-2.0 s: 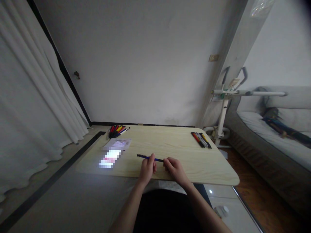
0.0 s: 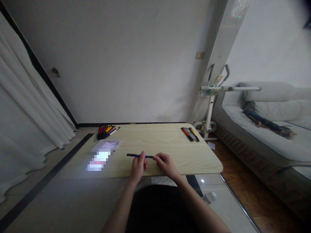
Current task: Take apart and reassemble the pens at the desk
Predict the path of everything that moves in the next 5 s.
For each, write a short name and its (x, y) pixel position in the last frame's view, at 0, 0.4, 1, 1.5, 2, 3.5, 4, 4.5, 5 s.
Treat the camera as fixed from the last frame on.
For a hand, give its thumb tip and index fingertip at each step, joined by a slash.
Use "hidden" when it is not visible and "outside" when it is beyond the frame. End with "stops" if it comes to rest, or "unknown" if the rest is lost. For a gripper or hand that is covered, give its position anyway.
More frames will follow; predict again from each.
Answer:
blue pen with black grip: (144, 157) (145, 156) (145, 157) (145, 156) (145, 156) (144, 156) (144, 156) (144, 157) (133, 158)
left hand: (145, 153)/(145, 165) (144, 154)/(145, 165) (144, 153)/(145, 165) (145, 153)/(145, 165) (145, 153)/(145, 165) (144, 153)/(145, 165) (145, 153)/(145, 165) (144, 153)/(145, 165) (131, 153)/(135, 167)
right hand: (155, 157)/(155, 162) (155, 157)/(155, 161) (155, 158)/(154, 159) (155, 158)/(154, 159) (155, 159)/(155, 158) (156, 155)/(155, 162) (155, 157)/(155, 163) (155, 157)/(154, 165) (137, 145)/(137, 143)

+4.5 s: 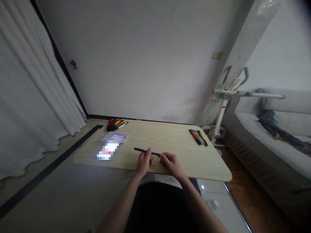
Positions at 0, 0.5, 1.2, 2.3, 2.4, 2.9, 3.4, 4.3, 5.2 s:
blue pen with black grip: (151, 153) (141, 152) (135, 154) (136, 154) (136, 155) (136, 152) (151, 148) (151, 150) (151, 151)
clear plastic bag with label: (116, 137) (116, 137) (111, 144) stops
left hand: (151, 149)/(151, 161) (139, 147)/(142, 161) (134, 149)/(135, 163) (134, 149)/(136, 164) (135, 149)/(136, 164) (134, 147)/(136, 161) (149, 144)/(151, 155) (151, 146)/(151, 157) (151, 146)/(151, 158)
right hand: (162, 155)/(160, 162) (144, 141)/(145, 139) (119, 148)/(118, 147) (118, 151)/(115, 149) (117, 152)/(115, 148) (127, 149)/(125, 143) (166, 146)/(161, 155) (163, 148)/(162, 158) (162, 150)/(162, 159)

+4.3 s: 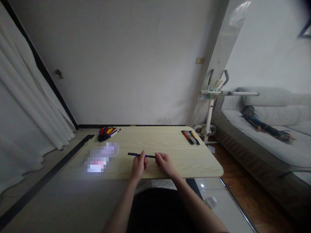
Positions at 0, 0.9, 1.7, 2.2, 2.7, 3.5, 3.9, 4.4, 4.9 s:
blue pen with black grip: (145, 156) (145, 157) (131, 161) (122, 170) (121, 171) (121, 172) (121, 172) (120, 172) (127, 164)
red pen with black tip: hidden hidden hidden (106, 157) (102, 157) (102, 154) (102, 154) (100, 154) hidden
left hand: (144, 152)/(145, 164) (144, 153)/(145, 164) (128, 156)/(131, 170) (119, 164)/(122, 179) (117, 165)/(121, 180) (117, 165)/(121, 180) (117, 165)/(121, 180) (116, 165)/(120, 181) (124, 159)/(127, 172)
right hand: (157, 153)/(157, 163) (156, 155)/(157, 164) (135, 151)/(135, 146) (114, 153)/(113, 153) (112, 155)/(112, 156) (112, 155)/(114, 155) (111, 157)/(114, 156) (111, 154)/(107, 149) (133, 149)/(133, 150)

